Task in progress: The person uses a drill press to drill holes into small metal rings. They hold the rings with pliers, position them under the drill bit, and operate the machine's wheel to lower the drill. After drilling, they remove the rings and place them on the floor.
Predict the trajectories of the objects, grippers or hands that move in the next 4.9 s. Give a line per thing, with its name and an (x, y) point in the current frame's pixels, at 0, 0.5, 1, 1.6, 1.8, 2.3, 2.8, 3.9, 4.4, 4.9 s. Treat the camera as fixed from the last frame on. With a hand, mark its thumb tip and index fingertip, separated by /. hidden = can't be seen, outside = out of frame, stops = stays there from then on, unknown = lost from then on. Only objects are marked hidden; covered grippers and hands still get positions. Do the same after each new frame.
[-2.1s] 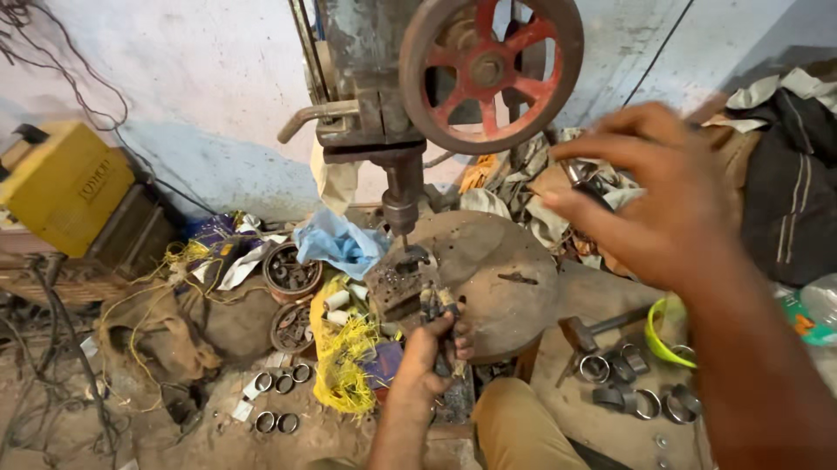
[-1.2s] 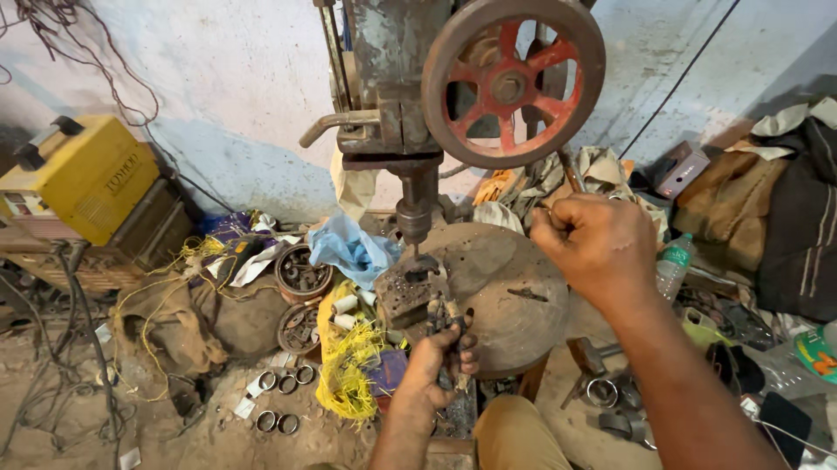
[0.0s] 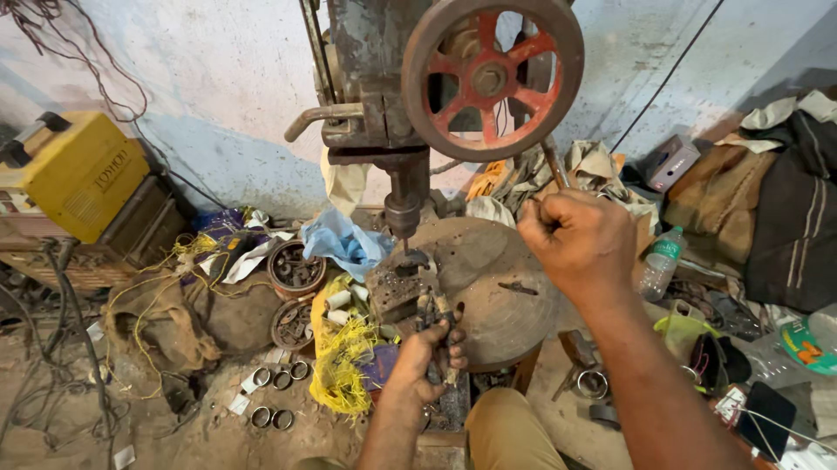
metal pliers: (435, 321) (434, 321) (440, 314) (444, 311) (447, 309) (453, 301) (452, 293) (459, 284) (459, 288) (467, 312)
small steel ring: (412, 262) (410, 266) (415, 259) (420, 257) (422, 255) (428, 246) (432, 239) (432, 233) (436, 235) (461, 252)
drill press feed lever with black knob: (570, 217) (568, 222) (575, 212) (582, 212) (582, 206) (619, 149) (595, 187) (616, 143) (649, 92) (686, 35)
left hand: (445, 320)/(456, 316) (445, 325)/(453, 319) (446, 322)/(458, 314) (452, 314)/(463, 309) (455, 312)/(465, 307) (462, 300)/(471, 299) (461, 296)/(470, 297) (469, 283)/(478, 279) (471, 289)/(478, 290) (479, 335)/(483, 336)
right hand: (524, 206)/(553, 227) (521, 210)/(547, 230) (528, 204)/(555, 223) (536, 201)/(566, 222) (537, 196)/(564, 217) (570, 148)/(595, 161) (552, 179)/(569, 192) (573, 135)/(589, 133) unknown

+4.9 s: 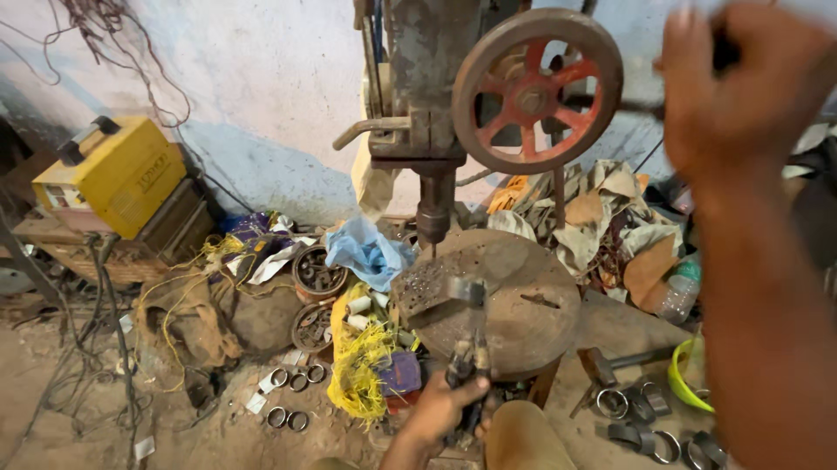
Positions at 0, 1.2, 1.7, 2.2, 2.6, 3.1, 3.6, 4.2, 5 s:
metal pliers: (468, 355) (440, 373) (437, 375) (435, 375) (434, 376) (433, 377) (439, 405) (419, 434) (412, 439)
small steel ring: (466, 291) (426, 318) (420, 316) (419, 317) (418, 318) (416, 320) (425, 345) (409, 380) (417, 384)
drill press feed lever with black knob: (706, 85) (656, 43) (666, 42) (679, 41) (691, 41) (669, 85) stops
left hand: (481, 382)/(484, 383) (471, 404)/(464, 387) (470, 393)/(463, 376) unknown
right hand: (692, 61)/(683, 78) (581, 53)/(576, 19) (579, 73)/(583, 31) (572, 46)/(592, 12) outside (575, 264)/(578, 254) (452, 418)/(459, 396) (439, 453)/(442, 425) (418, 399)/(419, 366)

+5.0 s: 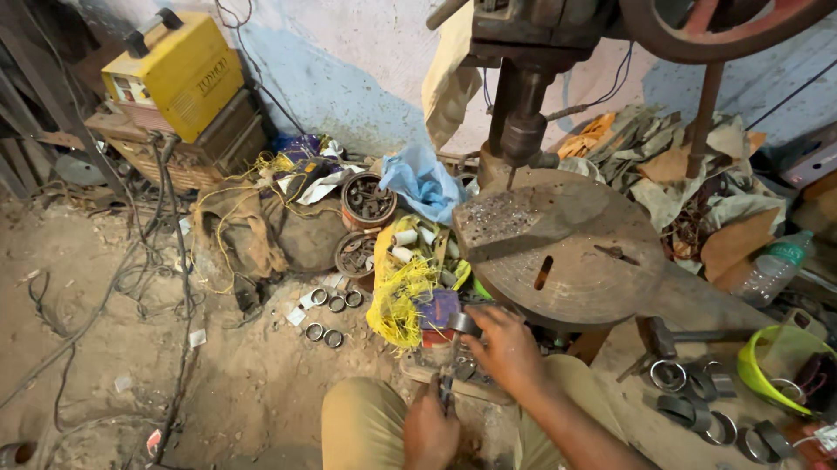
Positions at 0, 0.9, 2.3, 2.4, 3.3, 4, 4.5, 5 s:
metal pliers: (447, 376) (454, 372) (463, 271) (464, 267) (467, 259) (447, 282) (421, 376) (429, 379)
small steel ring: (464, 324) (478, 311) (528, 279) (527, 279) (497, 296) (499, 304) (491, 296) (487, 290)
left hand: (448, 403)/(438, 374) (460, 385)/(449, 365) (486, 314)/(479, 303) (489, 305)/(481, 296) (502, 293)/(489, 278) (467, 324)/(464, 318) (436, 368)/(438, 371) (445, 382)/(449, 386)
right hand: (464, 338)/(469, 306) (476, 323)/(485, 298) (566, 280)/(563, 266) (567, 281)/(563, 266) (545, 295)/(535, 280) (539, 300)/(527, 292) (527, 295)/(514, 295) (519, 297)/(507, 308)

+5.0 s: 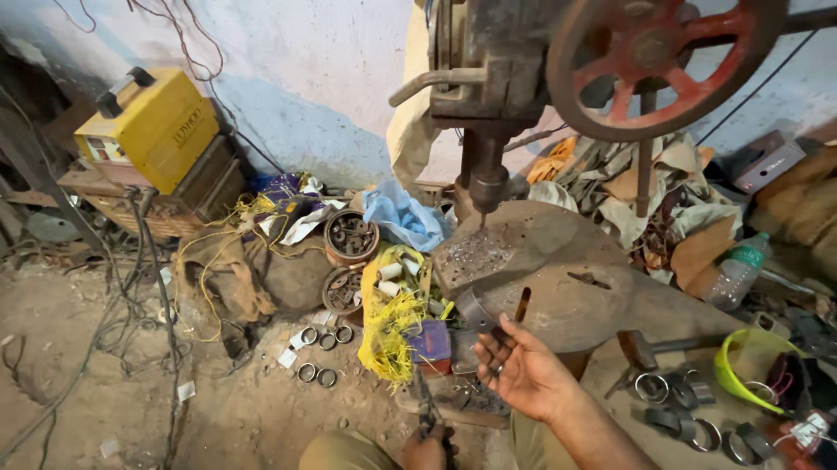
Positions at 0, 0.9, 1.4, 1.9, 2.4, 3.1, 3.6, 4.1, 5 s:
metal pliers: (426, 407) (431, 420) (432, 418) (421, 400) (418, 396) hidden hidden hidden (404, 385)
small steel ring: (476, 311) hidden hidden (275, 320) stops
left hand: (442, 409)/(447, 413) (448, 407)/(456, 413) (448, 412)/(456, 416) (441, 405)/(439, 408) (438, 396)/(432, 394) unknown
right hand: (506, 321)/(496, 332) (401, 376)/(401, 356) (463, 419)/(462, 417) (459, 408)/(458, 412) (467, 405)/(465, 412) (667, 409)/(674, 398) (651, 405)/(680, 393) (654, 416)/(678, 405) (648, 424)/(671, 410)

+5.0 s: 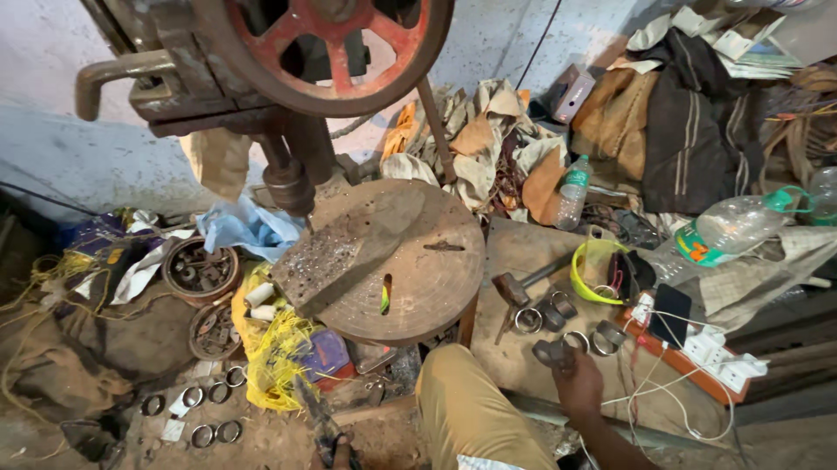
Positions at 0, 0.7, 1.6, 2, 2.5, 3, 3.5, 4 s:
metal pliers: (319, 418) (318, 423) (306, 423) (347, 396) (362, 381) (360, 381) (360, 388) (362, 390)
small steel ring: (549, 352) (559, 336) (552, 310) (465, 302) (387, 302) (384, 292) (386, 300) (397, 318)
left hand: (345, 412)/(344, 408) (344, 416)/(345, 412) (342, 418)/(340, 412) (359, 425)/(354, 412) (372, 432)/(367, 407) (372, 427)/(367, 401) (372, 432)/(363, 401) (373, 434)/(370, 412)
right hand: (547, 355)/(561, 335) (550, 328)/(562, 319) (556, 317)/(557, 303) (481, 319)/(474, 293) (406, 320)/(409, 291) (405, 305)/(393, 281) (411, 313)/(394, 280) (424, 335)/(379, 296)

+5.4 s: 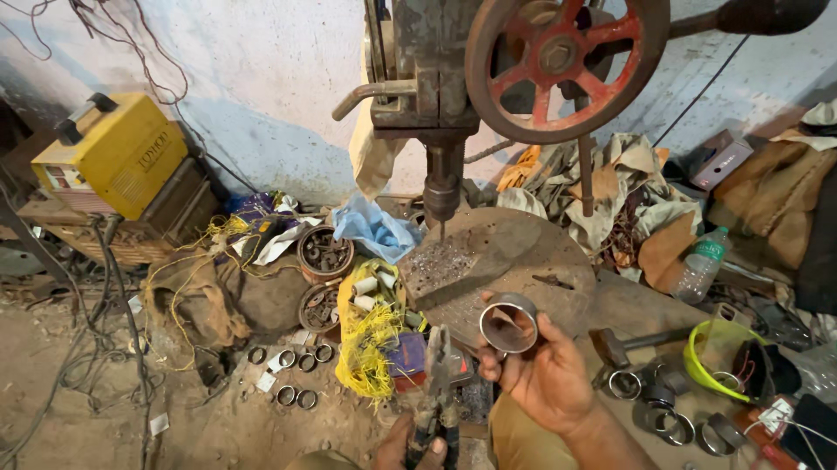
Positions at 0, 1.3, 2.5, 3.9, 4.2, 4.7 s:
metal pliers: (435, 397) (453, 399) (456, 389) (433, 312) (429, 304) (424, 309)
small steel ring: (509, 325) (493, 324) (483, 338) (446, 260) (443, 252) (438, 258)
drill press feed lever with black knob: (765, 13) (765, 13) (765, 13) (765, 13) (749, 13) (735, 71)
left hand: (441, 439)/(434, 413) (454, 448)/(457, 432) (443, 440)/(448, 415) (432, 308)/(447, 314) (431, 298)/(443, 301) (426, 302)/(442, 306)
right hand: (543, 316)/(491, 304) (517, 296)/(483, 329) (491, 325)/(471, 329) (713, 136)/(721, 96) (724, 34)/outside (733, 20)/(703, 103)

